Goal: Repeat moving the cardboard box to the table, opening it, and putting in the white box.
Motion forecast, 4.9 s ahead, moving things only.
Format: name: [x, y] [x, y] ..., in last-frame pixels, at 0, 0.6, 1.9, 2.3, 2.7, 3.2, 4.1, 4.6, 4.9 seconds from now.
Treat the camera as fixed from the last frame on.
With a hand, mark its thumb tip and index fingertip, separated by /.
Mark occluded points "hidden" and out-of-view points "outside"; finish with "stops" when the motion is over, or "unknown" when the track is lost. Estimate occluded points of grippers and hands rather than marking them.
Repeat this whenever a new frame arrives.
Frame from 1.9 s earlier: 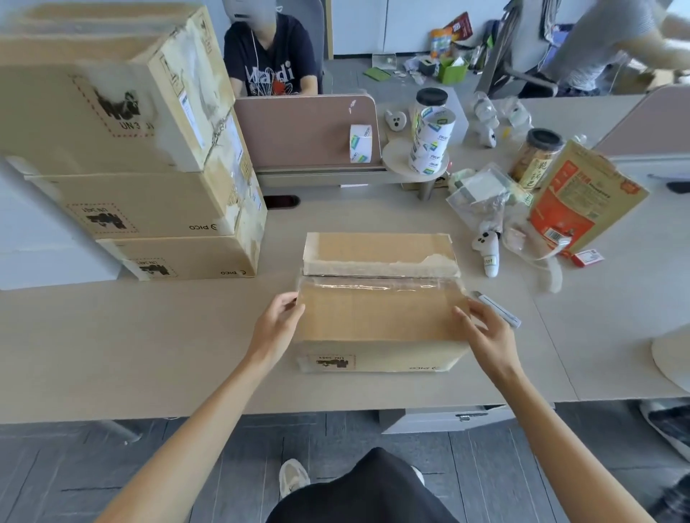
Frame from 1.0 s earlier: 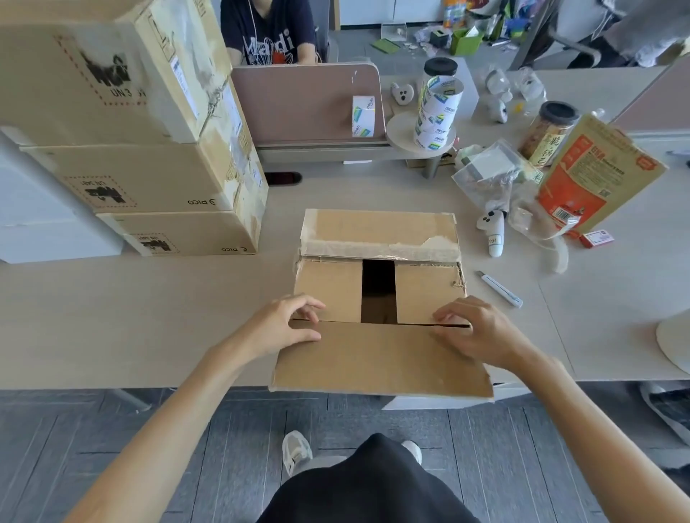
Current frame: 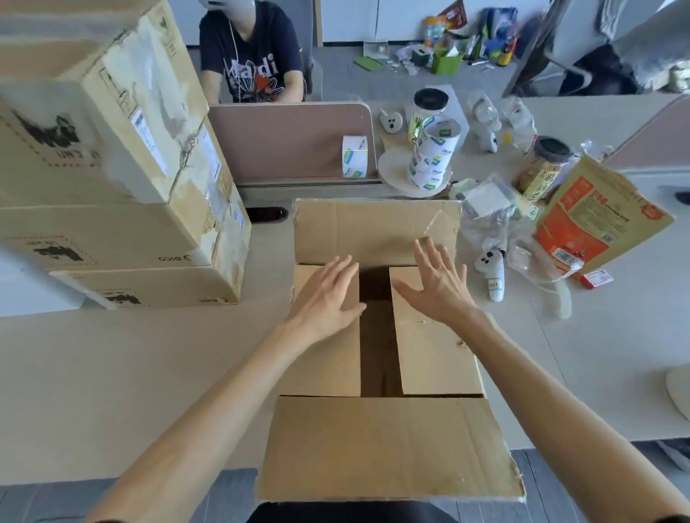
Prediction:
left hand: [364, 302]/[358, 260] [340, 292]/[352, 290] [281, 345]/[314, 319] [313, 370]/[322, 352] [252, 420]/[256, 393] outside outside outside outside
right hand: [393, 280]/[416, 239] [386, 298]/[405, 250] [464, 328]/[468, 312] [448, 346]/[445, 326] [344, 384]/[329, 358] outside outside outside outside

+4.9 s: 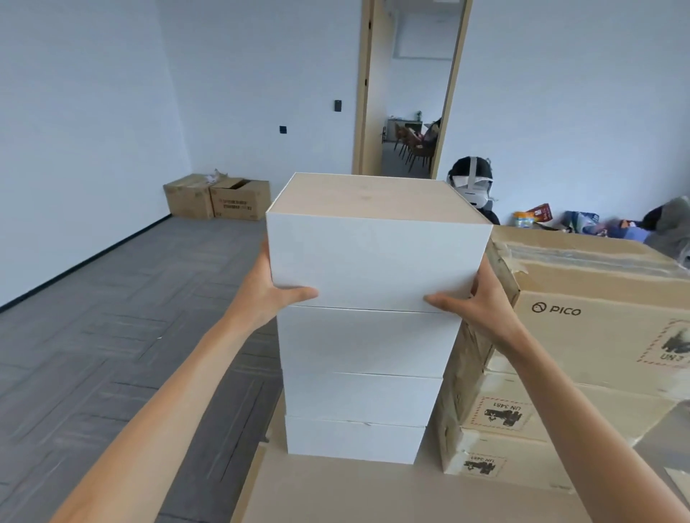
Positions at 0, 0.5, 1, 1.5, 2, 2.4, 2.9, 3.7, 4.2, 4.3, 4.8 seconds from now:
white box: [377, 246] [392, 201] [599, 159] outside outside outside outside outside stops
left hand: [316, 292]/[291, 238] [312, 258]/[282, 188] [474, 235]/[452, 148] outside outside outside outside outside outside outside outside
right hand: [428, 300]/[450, 249] [449, 271]/[480, 216] outside unknown

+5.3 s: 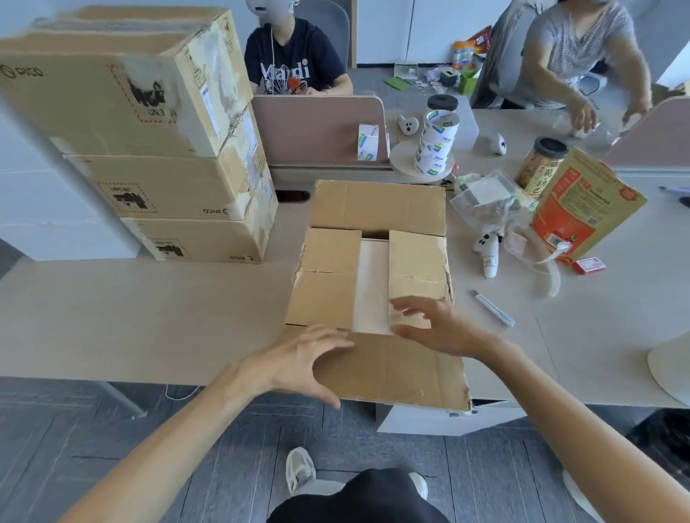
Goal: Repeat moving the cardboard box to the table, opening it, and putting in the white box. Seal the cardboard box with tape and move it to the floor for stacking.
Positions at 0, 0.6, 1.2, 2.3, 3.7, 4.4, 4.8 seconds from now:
brown cardboard box: [372, 297] [380, 287] [373, 285] [371, 293] [365, 277] [367, 265] [367, 265]
left hand: [341, 403]/[354, 340] [344, 315]/[338, 314] [326, 262]/[335, 250] [316, 243]/[314, 248] [343, 212]/[343, 198] [356, 134]/[356, 137] [360, 99]/[359, 106]
right hand: [393, 328]/[391, 302] [391, 323]/[381, 307] [416, 276]/[410, 266] [444, 249]/[441, 252] [394, 222]/[395, 217] [364, 121]/[372, 121] [369, 113]/[370, 122]

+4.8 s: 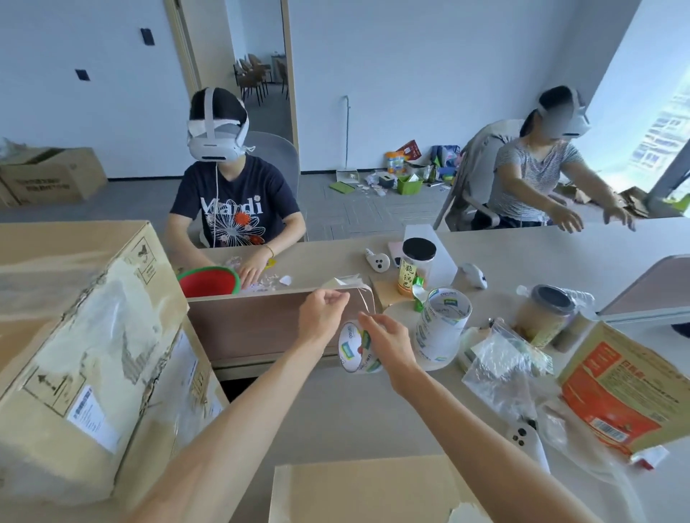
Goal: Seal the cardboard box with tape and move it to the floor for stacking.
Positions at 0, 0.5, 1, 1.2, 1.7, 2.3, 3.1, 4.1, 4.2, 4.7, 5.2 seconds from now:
roll of clear packing tape: [359, 347] [380, 330] [444, 425] [439, 478] outside outside outside outside outside stops
left hand: [346, 293]/[343, 297] [388, 270]/[386, 272] [422, 357]/[416, 340] [387, 402]/[384, 404] outside outside outside outside outside outside outside
right hand: [362, 315]/[361, 320] [390, 302]/[383, 309] [439, 390]/[437, 380] [420, 447]/[416, 429] outside outside outside outside outside outside outside

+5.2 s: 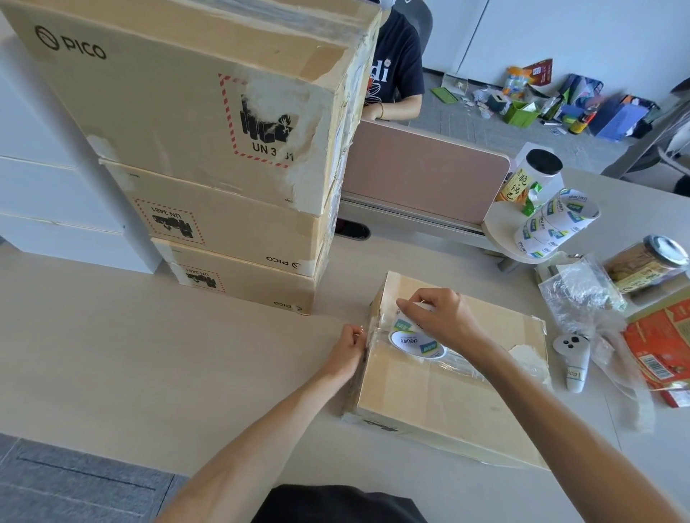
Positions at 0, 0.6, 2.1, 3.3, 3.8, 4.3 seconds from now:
roll of clear packing tape: [418, 335] [420, 335] [441, 347] [490, 353] [555, 380] [570, 384]
left hand: [365, 330]/[365, 335] [397, 356]/[392, 327] [400, 360]/[379, 316] [458, 362]/[451, 305] [453, 363]/[448, 306] [455, 364]/[442, 301]
right hand: [401, 299]/[409, 317] [403, 301]/[411, 319] [420, 316]/[442, 324] [507, 330]/[505, 348] [525, 350]/[541, 366] [578, 355]/[583, 380]

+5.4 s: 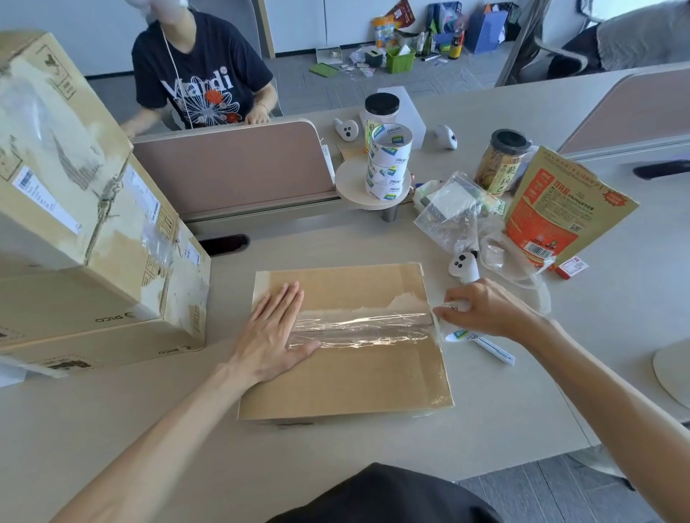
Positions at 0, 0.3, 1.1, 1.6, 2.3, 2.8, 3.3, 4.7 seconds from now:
brown cardboard box: [345, 342] [345, 342] [347, 337] [342, 337] [301, 333] [276, 336] [290, 341] [283, 338]
roll of clear packing tape: [458, 324] [457, 327] [450, 329] [446, 329] [401, 340] [390, 348] [411, 351] [398, 355]
utility knife: [493, 347] [493, 347] [493, 347] [493, 347] [493, 347] [493, 347] [493, 347] [481, 340]
left hand: [317, 339]/[298, 290] [318, 340]/[299, 290] [357, 319]/[368, 289] [348, 330]/[352, 302] [257, 312]/[254, 279] [363, 327]/[363, 295] [379, 335]/[367, 291] [369, 339]/[354, 283]
right hand: [437, 309]/[459, 314] [436, 313]/[456, 319] [437, 314]/[448, 324] [435, 313]/[450, 325] [390, 322]/[401, 333] [392, 331]/[408, 344] [399, 342]/[424, 353] [483, 347]/[480, 337]

